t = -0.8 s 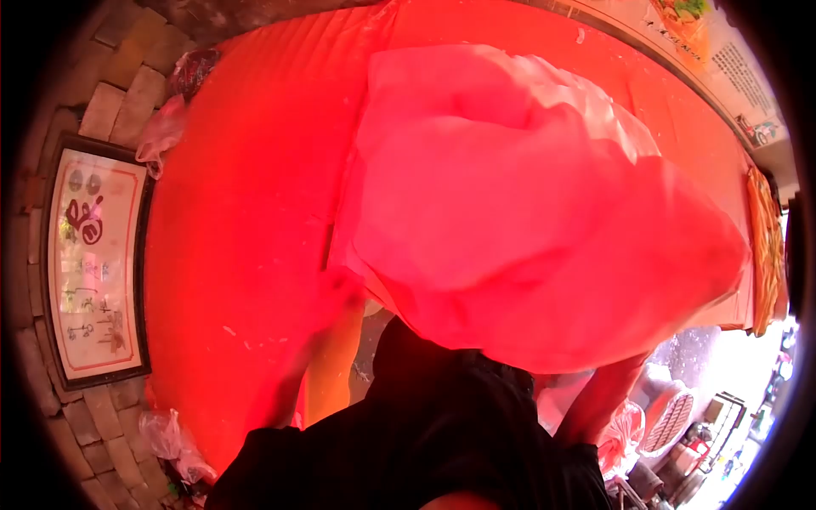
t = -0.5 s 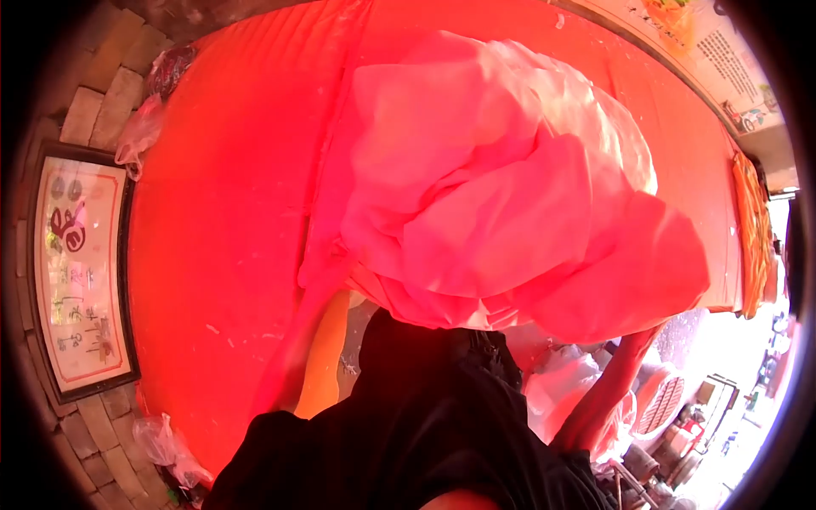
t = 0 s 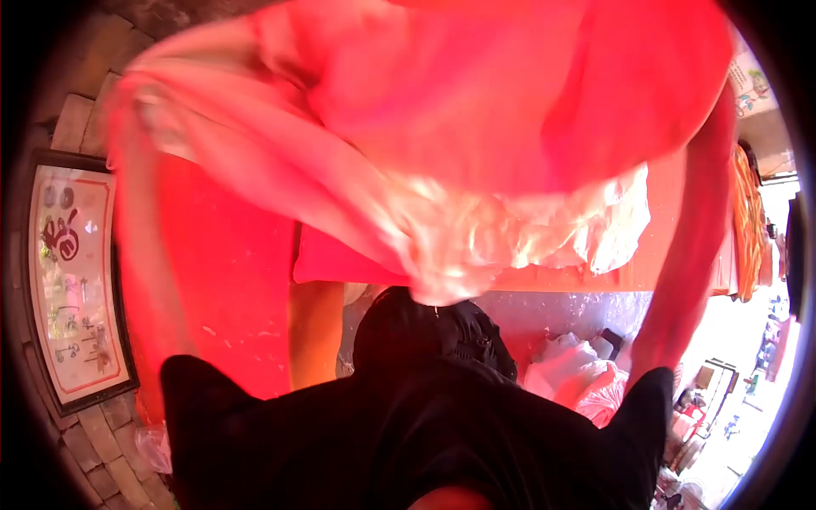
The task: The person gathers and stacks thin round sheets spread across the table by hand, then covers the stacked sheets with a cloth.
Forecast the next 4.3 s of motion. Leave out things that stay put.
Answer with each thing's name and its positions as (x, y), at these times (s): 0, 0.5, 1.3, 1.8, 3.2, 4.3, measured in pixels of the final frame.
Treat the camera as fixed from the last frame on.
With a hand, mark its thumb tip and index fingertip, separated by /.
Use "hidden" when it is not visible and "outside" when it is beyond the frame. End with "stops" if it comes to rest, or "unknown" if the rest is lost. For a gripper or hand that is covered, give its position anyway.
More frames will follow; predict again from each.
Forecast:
large pale pink cloth: (440, 115) (433, 104) (500, 257) (489, 244) (471, 262) (555, 173)
left hand: (111, 130)/(119, 115) (131, 232)/(136, 232) (381, 116)/(357, 94) (364, 113)/(368, 103) (339, 211)/(339, 200) (329, 188)/(338, 185)
right hand: (684, 82)/(681, 72) (688, 140)/(685, 127) (633, 369)/(626, 332) (618, 338)/(613, 331) (419, 267)/(402, 248) (657, 287)/(656, 276)

